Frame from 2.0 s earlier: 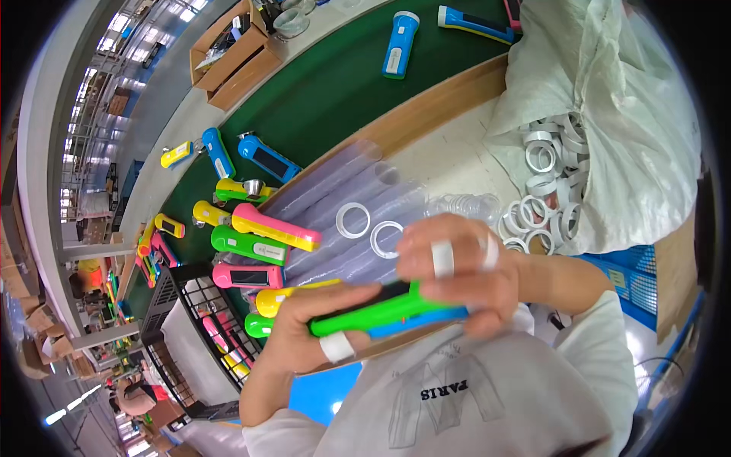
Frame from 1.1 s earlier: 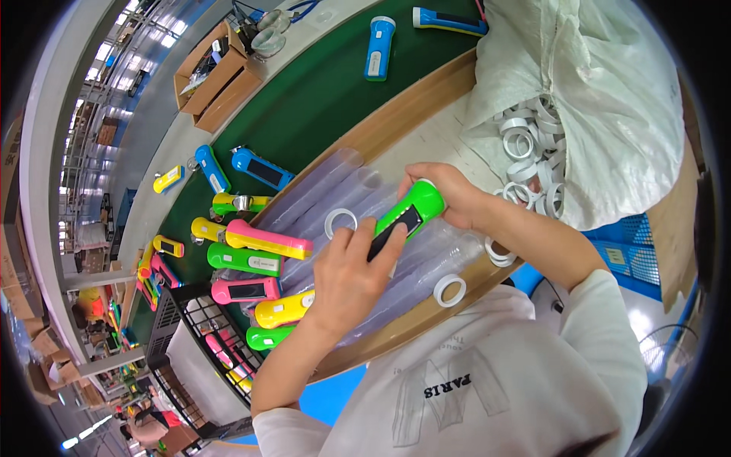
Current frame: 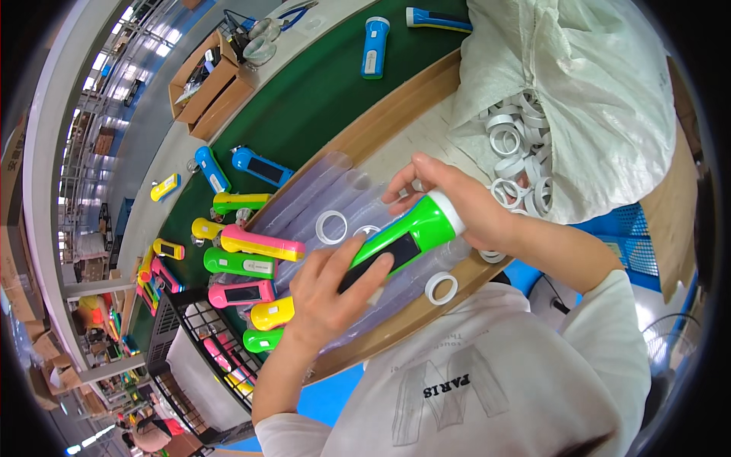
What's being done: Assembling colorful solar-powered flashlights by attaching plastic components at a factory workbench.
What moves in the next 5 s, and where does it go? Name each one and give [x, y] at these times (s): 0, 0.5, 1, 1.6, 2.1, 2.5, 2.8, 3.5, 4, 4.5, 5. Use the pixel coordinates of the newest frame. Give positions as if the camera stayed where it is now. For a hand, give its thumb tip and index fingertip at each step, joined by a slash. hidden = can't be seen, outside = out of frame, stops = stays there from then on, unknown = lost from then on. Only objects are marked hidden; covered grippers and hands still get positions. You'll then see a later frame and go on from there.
green and blue flashlight: [397, 243] [416, 226] [414, 236] [424, 254] [407, 222] [398, 251] [399, 287] [342, 43] stops
blue and yellow flashlight: [262, 167] [262, 167] [262, 167] [262, 167] [262, 167] [262, 167] [262, 167] [262, 167] [262, 167] [262, 167] [272, 139]
white plastic ring: [447, 210] [449, 195] [446, 196] [443, 189] [440, 185] [403, 188] [401, 210] [311, 27] stops
left hand: [372, 274]/[387, 255] [382, 272]/[387, 236] [386, 279]/[378, 238] [394, 294]/[399, 260] [394, 253]/[390, 220] [378, 268]/[388, 244] [358, 276]/[419, 267] [356, 169]/[346, 134] [334, 214]/[339, 202] [315, 182]/[315, 176] [299, 142]/[284, 134]
right hand: [416, 161]/[393, 196] [419, 156]/[394, 182] [434, 182]/[403, 181] [440, 203]/[418, 222] [414, 154]/[401, 185] [427, 158]/[389, 160] [414, 178]/[380, 178] [493, 158]/[502, 146] [488, 165]/[489, 159] [361, 208]/[371, 185] [371, 198]/[361, 137]

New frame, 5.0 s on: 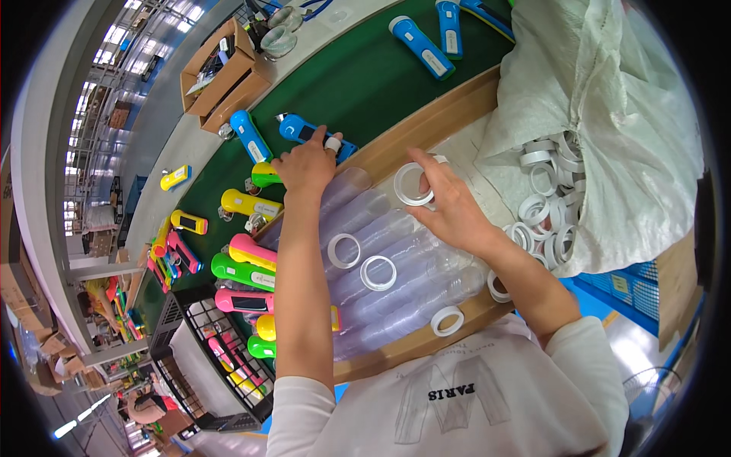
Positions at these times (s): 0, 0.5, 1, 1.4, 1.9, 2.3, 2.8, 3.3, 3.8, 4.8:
blue and yellow flashlight: [314, 136] [308, 154] [345, 277] [326, 265] [314, 255] [335, 291] [359, 314] [380, 315] [366, 405] [374, 310]
white plastic ring: [415, 184] [421, 176] [409, 207] [404, 225] [397, 246] [391, 241] [411, 289] [417, 278] [411, 271] [398, 258]
left hand: [338, 140]/[321, 130] [317, 191]/[307, 146] [336, 325]/[322, 272] [315, 307]/[301, 273] [293, 296]/[287, 269] [322, 323]/[307, 294] [322, 340]/[325, 307] [363, 323]/[363, 289] [372, 393]/[388, 350] [337, 309]/[386, 294]
right hand: [413, 210]/[412, 148] [417, 203]/[416, 141] [401, 236]/[397, 165] [403, 252]/[389, 182] [407, 267]/[380, 200] [399, 266]/[377, 203] [411, 301]/[378, 244] [403, 259]/[373, 250] [429, 411]/[401, 382] [427, 216]/[408, 221]

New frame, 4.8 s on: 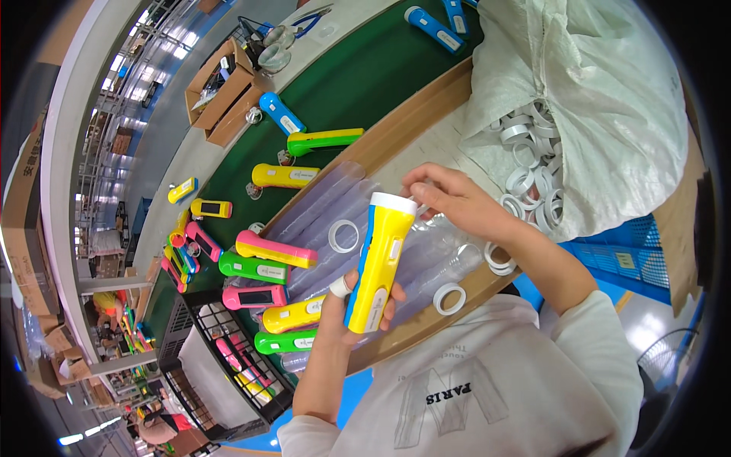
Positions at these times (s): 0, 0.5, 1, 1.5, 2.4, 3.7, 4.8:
blue and yellow flashlight: [378, 262] [414, 189] [400, 170] [396, 175] [417, 188] [396, 53] [396, 53]
green and blue flashlight: [282, 115] [282, 115] [282, 115] [282, 115] [282, 115] [282, 115] [295, 91]
white plastic ring: [394, 203] [432, 148] [418, 127] [410, 131] [436, 141] [384, 29] [384, 29]
left hand: [344, 273]/[390, 263] [418, 240]/[391, 202] [405, 219]/[376, 177] [403, 217]/[376, 178] [423, 232]/[396, 193] [368, 223]/[381, 204] [308, 113]/[305, 104]
right hand: [418, 180]/[404, 191] [465, 148]/[452, 149] [502, 155]/[498, 144] [466, 159]/[462, 136] [445, 136]/[436, 153] [404, 195]/[395, 165] [396, 196]/[385, 143]

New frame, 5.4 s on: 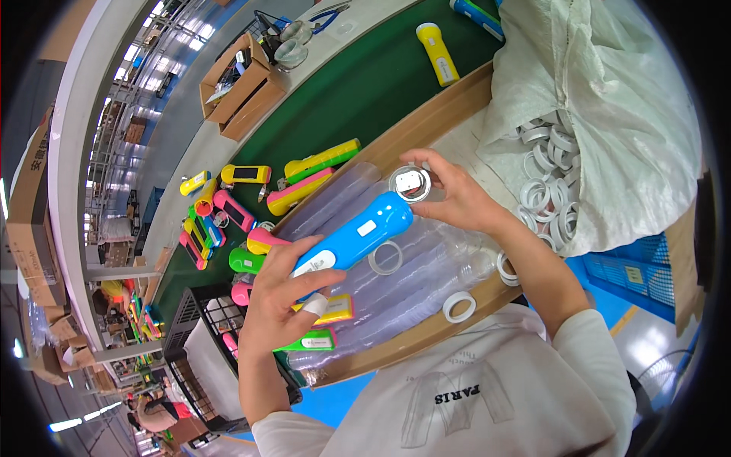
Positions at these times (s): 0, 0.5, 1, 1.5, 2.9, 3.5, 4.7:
green and blue flashlight: [354, 238] [372, 270] [397, 250] [402, 244] [427, 262] [393, 153] [428, 65]
white plastic ring: [410, 183] [429, 239] [437, 224] [445, 212] [444, 222] [402, 98] [422, 36]
left hand: [321, 300]/[338, 274] [347, 308]/[346, 263] [370, 282]/[394, 267] [383, 283]/[392, 263] [452, 294]/[422, 261] [377, 172]/[391, 167] [402, 153]/[393, 144]
right hand: [415, 211]/[403, 158] [426, 272]/[406, 205] [424, 188]/[401, 199] [424, 162]/[396, 190] [452, 225]/[457, 219] [523, 139]/[526, 126] [419, 202]/[429, 150]

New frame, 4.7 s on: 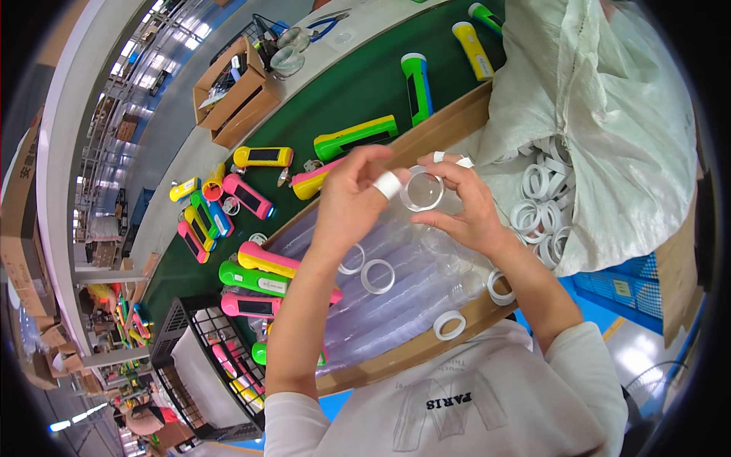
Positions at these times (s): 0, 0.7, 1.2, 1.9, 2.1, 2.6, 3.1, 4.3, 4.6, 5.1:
green and yellow flashlight: [355, 137] [301, 96] [329, 203] [345, 250] [359, 266] [375, 344] [395, 259] [395, 359] [366, 380] [395, 301]
white plastic ring: [421, 189] [438, 165] [436, 251] [432, 249] [431, 246] [429, 239] [427, 235] [451, 370] [440, 328] [421, 262]
left hand: [400, 171]/[391, 161] [313, 124]/[314, 111] [372, 266]/[375, 166] [389, 259]/[364, 217] [403, 275]/[364, 227] [370, 362]/[364, 312] [368, 288]/[374, 260] [383, 364]/[380, 328] [372, 399]/[391, 356] [359, 311]/[392, 298]
right hand: [415, 221]/[427, 169] [423, 206]/[434, 149] [406, 256]/[408, 177] [417, 220]/[389, 198] [433, 200]/[401, 203] [423, 340]/[388, 297] [412, 189]/[396, 218] [444, 360]/[418, 327] [428, 413]/[404, 398] [433, 200]/[385, 219]

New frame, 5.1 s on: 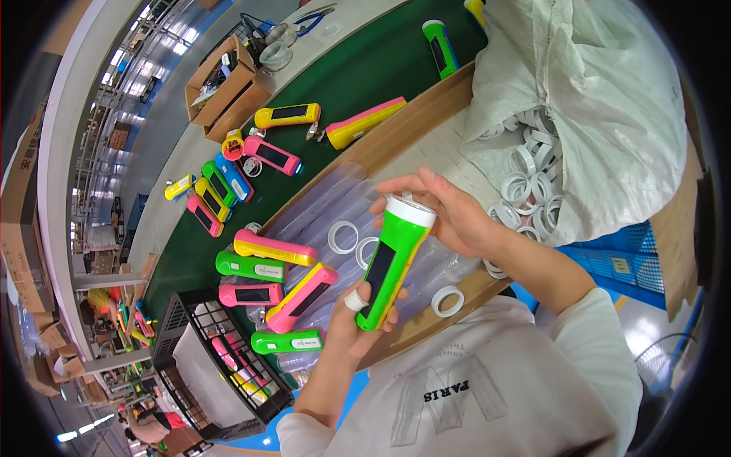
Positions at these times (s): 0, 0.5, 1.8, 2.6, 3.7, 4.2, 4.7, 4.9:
green and yellow flashlight: [392, 263] [448, 214] [382, 48] [426, 19] stops
pink and yellow flashlight: [365, 123] [365, 123] [365, 123] [365, 123] [319, 103] [332, 115] [381, 104] [381, 99]
white plastic ring: [411, 210] [485, 137] [374, 15] [400, 4] [400, 4] [400, 4] hidden hidden
white plastic ring: hidden hidden hidden [431, 162] [411, 169] [397, 189] [402, 201] [401, 204]
left hand: [358, 284]/[390, 273] [390, 248]/[428, 253] [351, 69]/[363, 76] [371, 224]/[384, 213] [357, 117]/[339, 90] [375, 132]/[335, 122] [410, 130]/[363, 111] [407, 123]/[357, 104]
right hand: [423, 167]/[378, 191] [448, 162]/[413, 158] [516, 184]/[517, 167] [421, 194]/[430, 159] [426, 137]/[390, 159] [407, 152]/[377, 180] [404, 157]/[374, 186] [400, 158]/[371, 186]

